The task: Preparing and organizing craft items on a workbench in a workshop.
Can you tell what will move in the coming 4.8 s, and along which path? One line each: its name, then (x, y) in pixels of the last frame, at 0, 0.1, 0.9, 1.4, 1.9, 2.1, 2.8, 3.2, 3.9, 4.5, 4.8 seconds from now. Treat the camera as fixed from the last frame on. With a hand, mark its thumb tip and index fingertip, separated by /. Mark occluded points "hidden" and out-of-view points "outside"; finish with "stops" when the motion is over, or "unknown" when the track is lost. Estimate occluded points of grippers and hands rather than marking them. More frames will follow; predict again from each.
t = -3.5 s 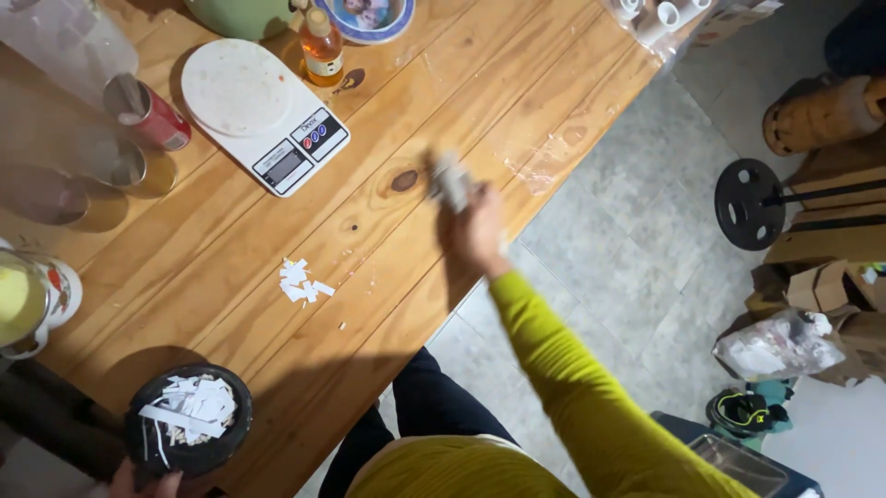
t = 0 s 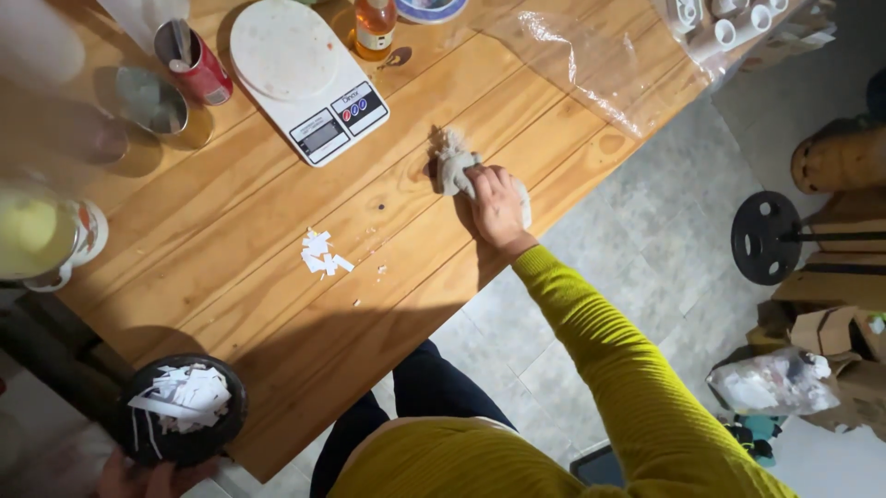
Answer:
grey cleaning rag: (468, 174) (450, 191) (368, 235) (512, 149) (384, 261) (307, 315) (374, 224) (233, 330) (222, 371) (158, 444) (228, 380)
black bowl of paper scraps: hidden hidden (166, 432) (158, 439) (108, 458) (75, 464) (147, 422) (169, 414) (170, 422) (179, 446) (181, 444)
small pile of white paper scraps: (323, 255) (323, 255) (323, 255) (323, 255) (323, 255) (303, 265) (312, 290) (240, 352) (224, 373) (190, 448) (205, 444)
right hand: (464, 197)/(464, 174) (448, 213)/(448, 189) (385, 254)/(377, 227) (514, 178)/(515, 148) (392, 285)/(381, 261) (333, 331)/(329, 306) (370, 241)/(365, 214) (270, 343)/(235, 322) (248, 381)/(214, 368) (196, 444)/(148, 442) (265, 394)/(214, 389)

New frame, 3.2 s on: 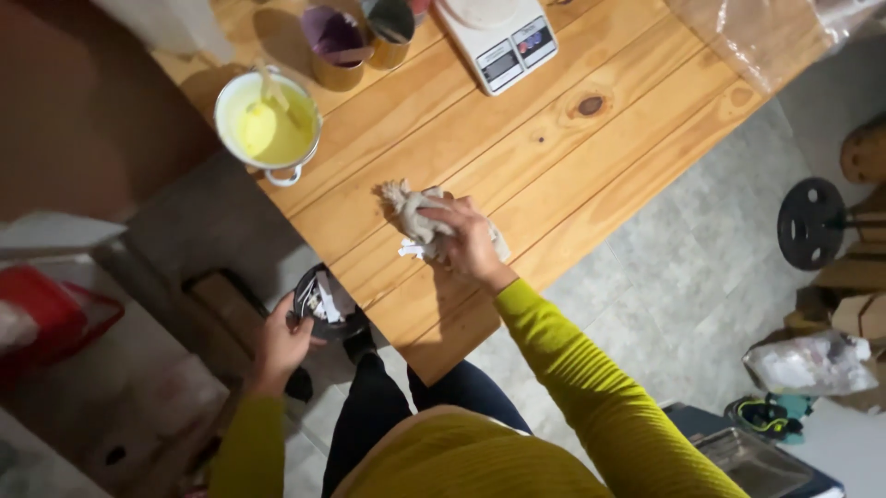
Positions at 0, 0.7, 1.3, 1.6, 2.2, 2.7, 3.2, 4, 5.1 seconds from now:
grey cleaning rag: (426, 220) (416, 254) (367, 306) (431, 259) (382, 314) (507, 252) (368, 350) (421, 306) (490, 196)
black bowl of paper scraps: (328, 302) (344, 302) (358, 320) (360, 319) (369, 322) (365, 332) (363, 337) (361, 326) (338, 307)
small pile of white paper scraps: (413, 248) (397, 265) (369, 324) (380, 322) hidden hidden hidden hidden hidden
left hand: (309, 318)/(298, 291) (323, 313)/(312, 285) (340, 324)/(335, 296) (343, 330)/(336, 301) (348, 337)/(340, 304) (346, 348)/(336, 313) (344, 349)/(336, 313) (341, 342)/(331, 308) (324, 326)/(309, 295)
right hand: (453, 238)/(434, 212) (434, 268)/(413, 249) (393, 313)/(364, 301) (455, 278)/(423, 263) (407, 323)/(383, 305) (512, 254)/(499, 244) (402, 358)/(374, 336) (418, 314)/(398, 301) (490, 196)/(486, 171)

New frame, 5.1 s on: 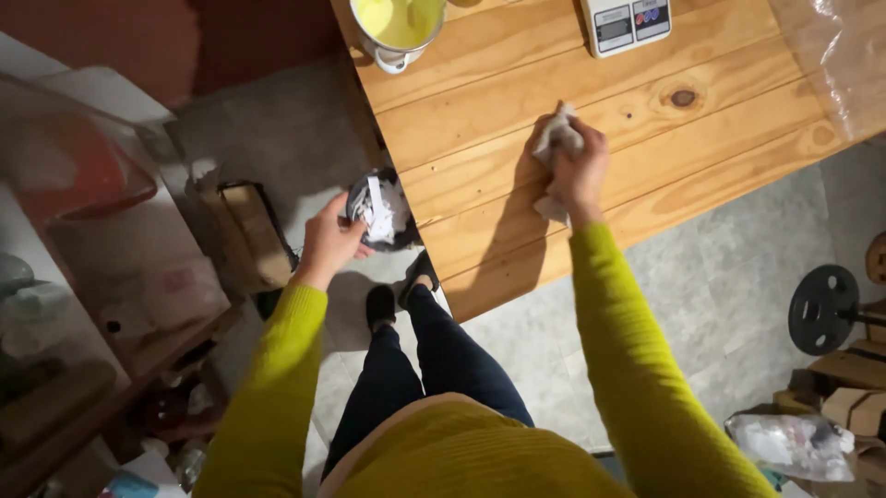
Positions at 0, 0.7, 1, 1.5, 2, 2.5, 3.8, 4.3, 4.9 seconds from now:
grey cleaning rag: (559, 149) (521, 87) (490, 73) (610, 173) (503, 205) (552, 203) (460, 230) (439, 253) (477, 243)
black bowl of paper scraps: (383, 212) (374, 185) (371, 178) (388, 228) (401, 245) (394, 253) (395, 244) stops
left hand: (366, 224)/(359, 192) (358, 195)/(347, 165) (351, 192)/(338, 163) (366, 237)/(360, 205) (379, 254)/(376, 222) (379, 256)/(375, 224) (373, 252)/(372, 216) stops
right hand: (559, 150)/(564, 123) (529, 80)/(525, 70) (492, 80)/(493, 57) (638, 161)/(617, 154) (508, 210)/(513, 188) (529, 218)/(529, 197) (448, 242)/(445, 224) (450, 272)/(441, 255) (471, 236)/(465, 213)

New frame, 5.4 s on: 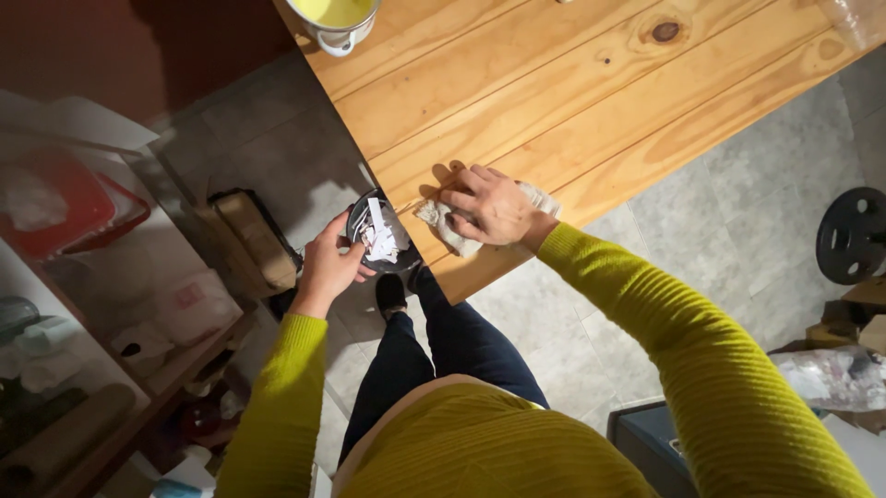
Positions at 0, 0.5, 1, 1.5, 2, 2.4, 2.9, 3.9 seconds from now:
grey cleaning rag: (464, 220) (463, 223) (461, 214) (443, 221) (433, 225) (443, 215) (505, 201) (590, 169)
right hand: (456, 221)/(438, 200) (458, 222)/(436, 197) (452, 219)/(450, 189) (436, 225)/(428, 196) (419, 231)/(406, 208) (441, 235)/(423, 216) (514, 195)/(502, 174) (421, 206)/(449, 217)

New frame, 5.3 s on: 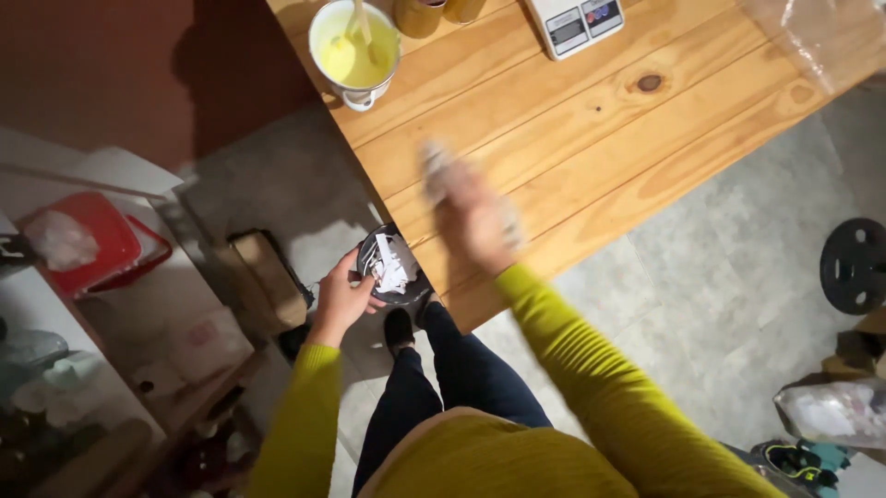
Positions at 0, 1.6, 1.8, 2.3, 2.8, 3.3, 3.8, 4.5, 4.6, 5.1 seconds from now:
grey cleaning rag: (454, 187) (607, 302) (660, 303) (806, 269) (868, 181) outside outside (848, 42) (819, 42) (628, 88)
black bowl of paper scraps: (393, 266) hidden (432, 233) (672, 115) outside outside stops
clear plastic sheet: (808, 13) (808, 13) (808, 13) (808, 13) (808, 13) (808, 13) (855, 5) (781, 36) stops
right hand: (461, 188)/(454, 164) (581, 294)/(582, 263) (638, 297)/(640, 267) (773, 265)/(777, 237) (831, 193)/(834, 169) outside outside (781, 75)/(778, 35) (776, 77)/(769, 36) (811, 113)/(823, 86)

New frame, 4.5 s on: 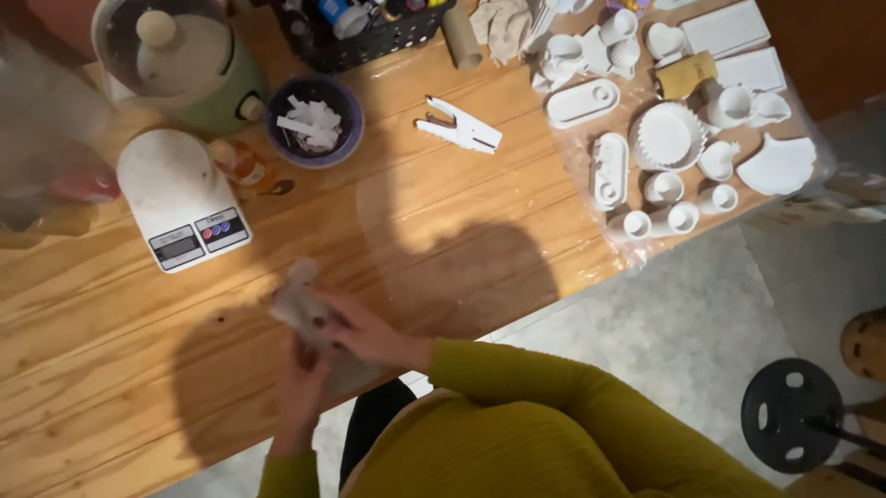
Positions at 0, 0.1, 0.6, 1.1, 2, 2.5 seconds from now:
grey cleaning rag: (316, 326) (277, 328) (153, 335) (155, 318) stops
white plier stapler: (461, 127) (461, 127) (461, 127) (461, 127) (465, 138) (405, 210)
left hand: (336, 352)/(320, 320) (288, 352)/(271, 330) (170, 340)/(134, 325) (408, 265)/(401, 221) (405, 232)/(385, 189) (386, 245)/(370, 196)
right hand: (332, 324)/(321, 285) (307, 333)/(292, 293) (445, 335)/(460, 306) (480, 316)/(505, 284) (483, 143)/(503, 101) (407, 229)/(405, 195)

